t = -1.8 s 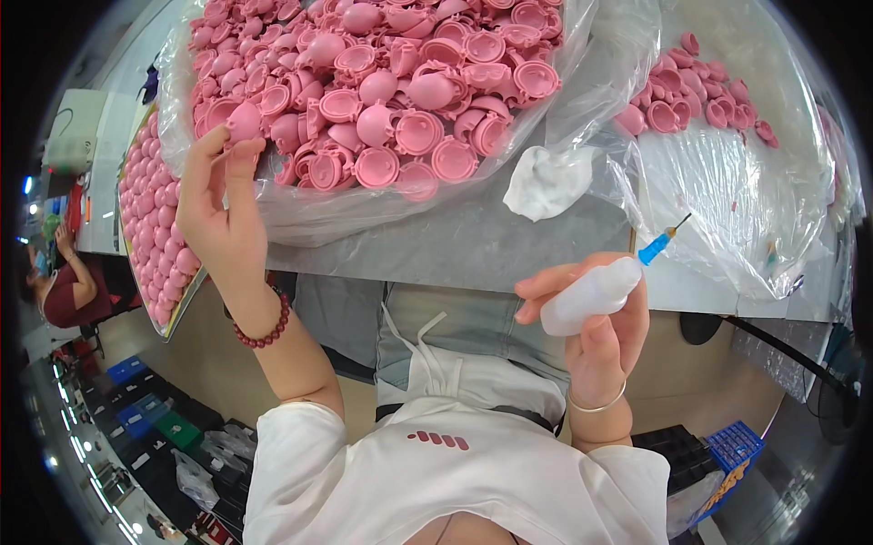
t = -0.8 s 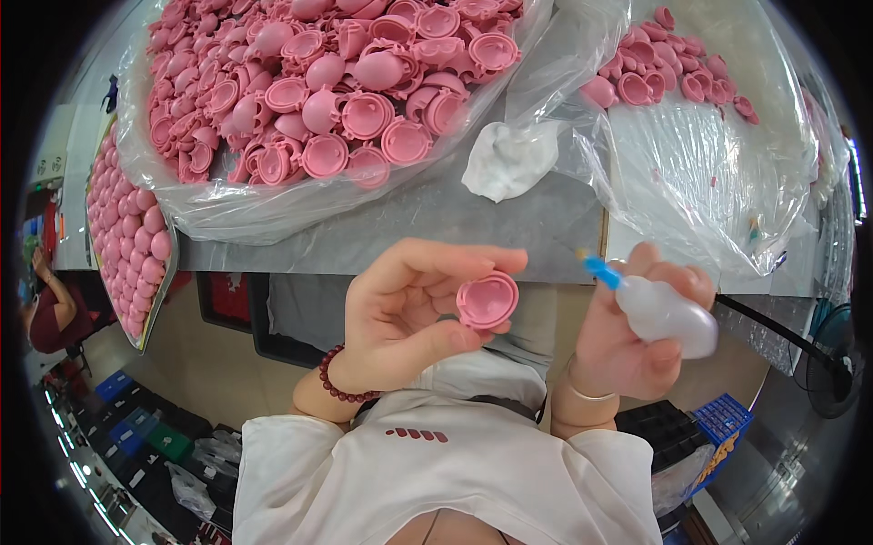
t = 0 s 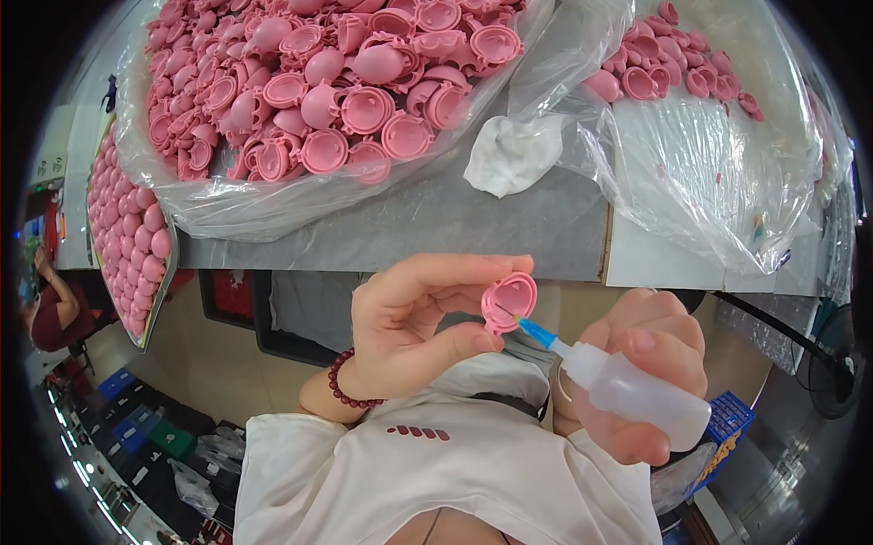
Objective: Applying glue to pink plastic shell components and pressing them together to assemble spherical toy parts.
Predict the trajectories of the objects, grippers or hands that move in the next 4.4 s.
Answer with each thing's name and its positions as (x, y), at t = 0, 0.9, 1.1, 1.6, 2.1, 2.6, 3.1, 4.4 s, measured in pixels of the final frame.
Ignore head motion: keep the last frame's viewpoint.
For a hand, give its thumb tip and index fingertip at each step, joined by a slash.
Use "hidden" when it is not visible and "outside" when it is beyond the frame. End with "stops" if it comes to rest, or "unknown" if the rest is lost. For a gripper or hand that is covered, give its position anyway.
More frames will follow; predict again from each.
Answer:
glue bottle with blue needle tip: (641, 395) (622, 393) (750, 339) (795, 250) stops
pink plastic half shell: (509, 301) (486, 292) (502, 290) (480, 308) (464, 331) (523, 314) (529, 325) (514, 318)
small pink shell cap: (602, 87) (602, 87) (602, 87) (602, 87) (604, 98) (557, 335) (534, 333) (470, 310)
left hand: (501, 359)/(491, 263) (490, 338)/(475, 273) (491, 334)/(478, 245) (455, 347)/(471, 253) (442, 385)/(446, 290) (509, 351)/(510, 274) (519, 354)/(535, 295) (508, 362)/(527, 287)
right hand: (636, 490)/(634, 333) (633, 472)/(619, 335) (763, 359)/(774, 307) (789, 263)/(806, 282) (601, 107)/(614, 92) (562, 326)/(593, 313) (555, 332)/(571, 332) (778, 255)/(785, 250)

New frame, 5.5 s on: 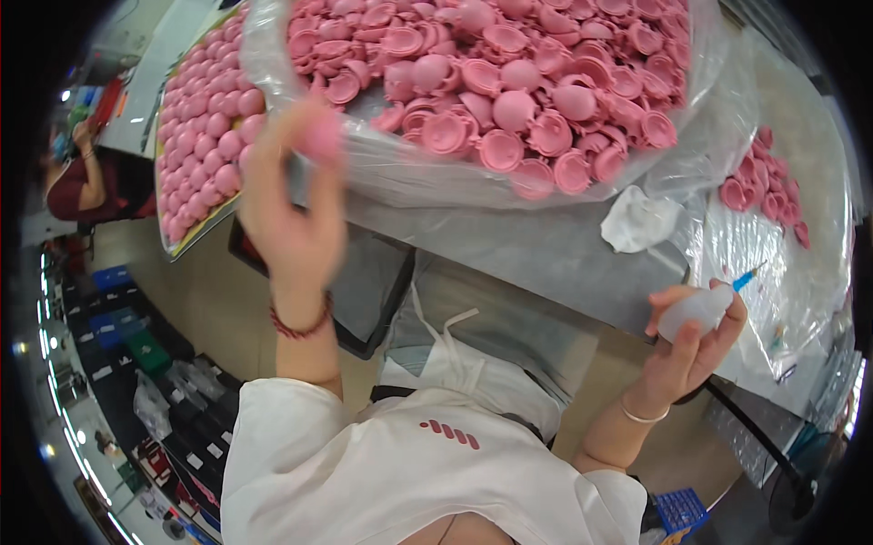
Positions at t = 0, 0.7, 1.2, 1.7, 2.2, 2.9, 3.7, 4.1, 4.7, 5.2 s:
glue bottle with blue needle tip: (696, 312) (699, 369) (710, 378) (696, 414) (703, 412) (710, 403) (781, 386) (782, 373) stops
pink plastic half shell: hidden (326, 76) (611, 306) (613, 335) (615, 339) (606, 338) (621, 348) (607, 340) (606, 349) (609, 325)
small pink shell cap: hidden hidden hidden hidden hidden hidden hidden hidden (753, 251) (754, 271)
left hand: (325, 157)/(307, 118) (344, 78)/(331, 71) (589, 344)/(626, 283) (596, 360)/(611, 296) (597, 368)/(611, 302) (579, 362)/(608, 307) (599, 361)/(622, 296) (578, 372)/(601, 312) (578, 378)/(605, 320) (583, 357)/(610, 286)
right hand: (701, 325)/(721, 280) (709, 383)/(723, 325) (713, 401)/(715, 325) (690, 486)/(691, 368) (689, 495)/(703, 369) (698, 469)/(705, 355) (782, 384)/(789, 393) (803, 350)/(823, 360) (759, 251)/(757, 237) (759, 287)/(763, 252)

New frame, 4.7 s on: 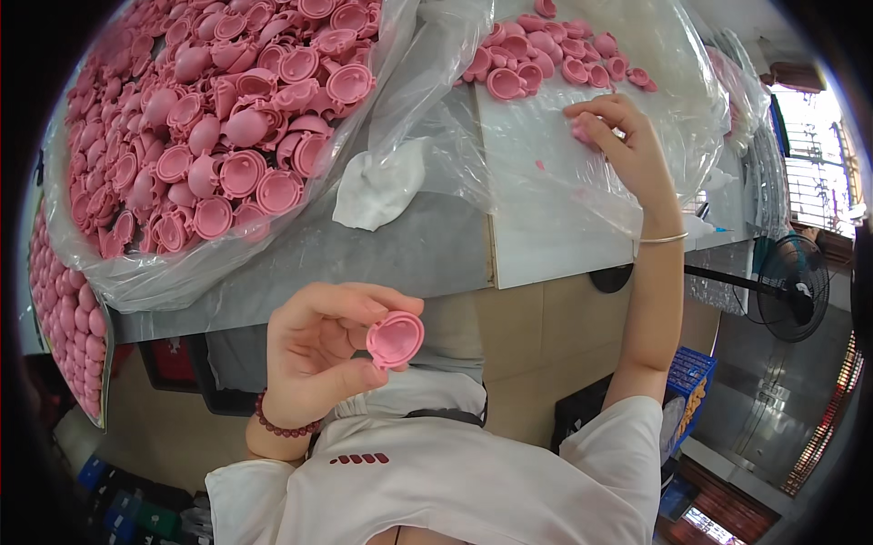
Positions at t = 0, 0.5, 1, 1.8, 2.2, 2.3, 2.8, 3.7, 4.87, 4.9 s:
glue bottle with blue needle tip: (696, 226) (696, 226) (696, 226) (696, 226) (696, 226) (696, 226) (713, 241) (625, 272) (468, 335) (476, 326)
pink plastic half shell: (394, 339) (384, 315) (428, 325) (439, 321) (417, 337) (384, 334) (328, 364) hidden hidden hidden
small pink shell cap: (582, 129) (591, 149) (449, 326) (421, 325) (392, 332) (362, 318) (315, 358) hidden hidden hidden
pink plastic half shell: hidden hidden hidden hidden hidden hidden hidden (152, 170) (391, 325) (396, 319)
left hand: (383, 379)/(372, 314) (379, 356)/(362, 278) (420, 349)/(417, 294) (445, 369)/(427, 285) (429, 390)/(416, 307) (375, 376)/(399, 293) (314, 417)/(353, 336) (145, 194)/(134, 182) (391, 338)/(395, 292) (395, 340)/(401, 292)
right hand: (589, 126)/(581, 113) (605, 162)/(592, 125) (447, 347)/(449, 292) (445, 343)/(468, 340) (652, 250)/(684, 255) (701, 235)/(721, 250) (714, 222)/(716, 217) (633, 279)/(624, 225) (468, 381)/(446, 287) (474, 369)/(455, 280)

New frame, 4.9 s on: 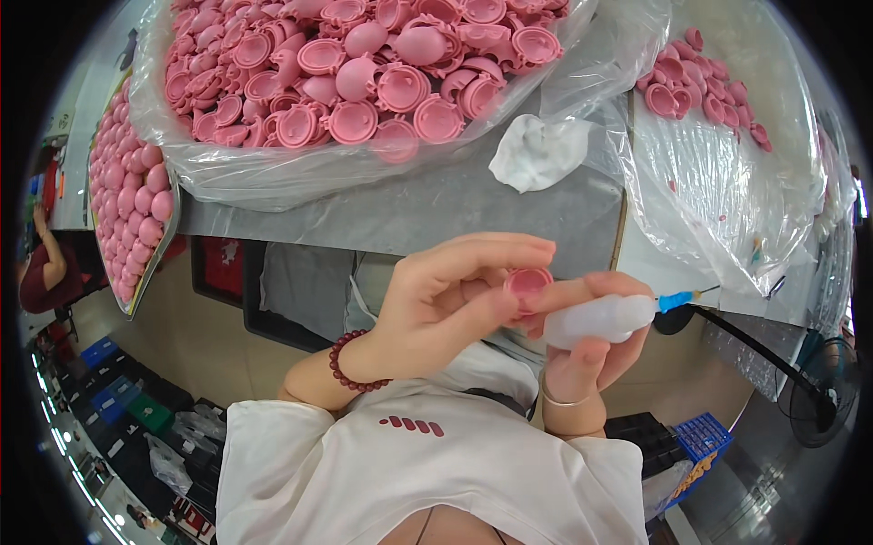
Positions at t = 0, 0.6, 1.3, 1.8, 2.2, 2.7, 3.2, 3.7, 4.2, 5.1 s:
glue bottle with blue needle tip: (600, 320) (677, 358) (632, 369) (630, 366) (618, 365) (779, 322) (781, 293) stops
pink plastic half shell: (528, 289) (523, 296) (527, 300) (526, 300) (519, 301) (462, 315) (568, 254) (560, 208) (548, 208) (554, 219)
used glue nozzle tips: (756, 249) (756, 249) (756, 249) (756, 249) (756, 249) (756, 249) (756, 249) (756, 249) (790, 324) (803, 313)
left hand: (517, 310)/(535, 264) (508, 347)/(506, 257) (507, 342)/(515, 266) (506, 334)/(518, 270) (499, 337)/(510, 273) (445, 341)/(466, 273) (565, 287)/(565, 207) (551, 222)/(564, 167) (532, 221)/(553, 165) (534, 237)/(561, 176)
right hand: (597, 361)/(594, 269) (660, 450)/(694, 319) (608, 465)/(616, 328) (614, 467)/(609, 332) (614, 463)/(600, 332) (774, 322)/(783, 332) (757, 303)/(770, 311) (745, 276)/(755, 271) (795, 328)/(778, 329) (803, 321)/(789, 323)

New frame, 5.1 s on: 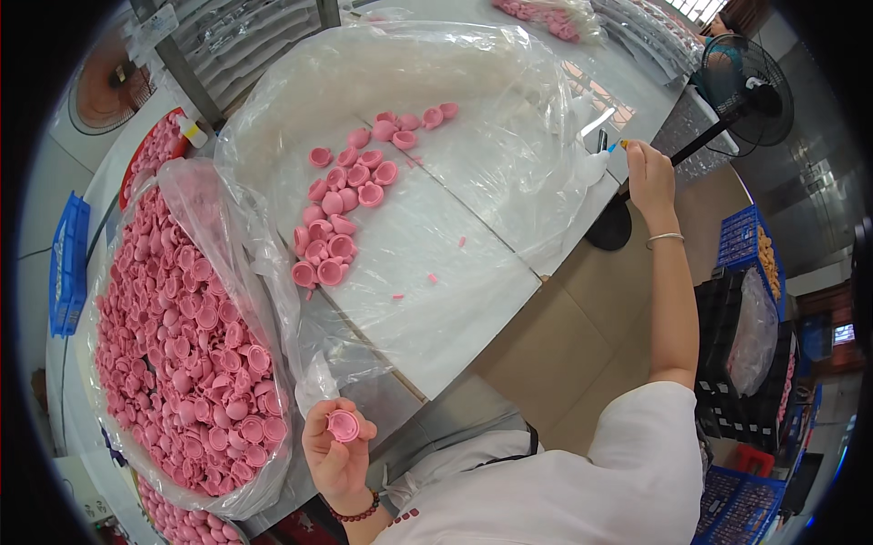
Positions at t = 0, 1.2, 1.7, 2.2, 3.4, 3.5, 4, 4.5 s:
glue bottle with blue needle tip: (592, 168) (592, 168) (592, 168) (598, 160) (370, 427) (365, 439) (360, 488) (371, 481)
pink plastic half shell: (342, 425) (344, 429) (345, 428) (350, 432) (336, 488) (322, 479) (346, 459) (350, 460)
left hand: (337, 448)/(328, 400) (340, 451)/(329, 403) (340, 452)/(330, 404) (351, 455)/(340, 410) (341, 510)/(326, 466) (328, 499)/(310, 458) (368, 475)/(326, 457) (370, 476)/(330, 456)
right hand: (637, 142)/(636, 157) (637, 140)/(634, 150) (641, 141)/(635, 153) (588, 158)/(591, 149) (389, 410)/(384, 390) (394, 424)/(387, 398) (433, 501)/(379, 443) (427, 491)/(382, 435)

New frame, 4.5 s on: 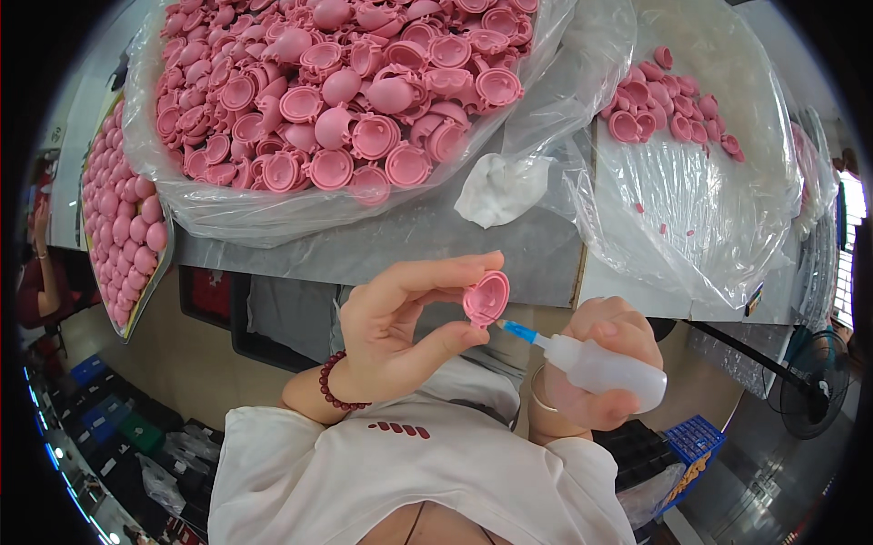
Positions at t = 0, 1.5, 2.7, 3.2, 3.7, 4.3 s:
glue bottle with blue needle tip: (608, 372) (744, 318) (748, 297) stops
pink plastic half shell: (486, 297) (481, 328) (469, 335) (507, 323) (526, 317) (525, 328)
small pink shell cap: hidden hidden (677, 186) (537, 330) (519, 328) (505, 333)
left hand: (478, 334)/(472, 270) (454, 341)/(472, 284) (442, 375)/(468, 294) (496, 357)/(507, 295) (510, 360)/(523, 297) (515, 360)/(522, 307)
right hand: (613, 423)/(592, 316) (747, 315)/(759, 318) (681, 192)/(686, 166) (547, 331)/(558, 295) (519, 337)/(538, 315) (519, 346)/(531, 338)

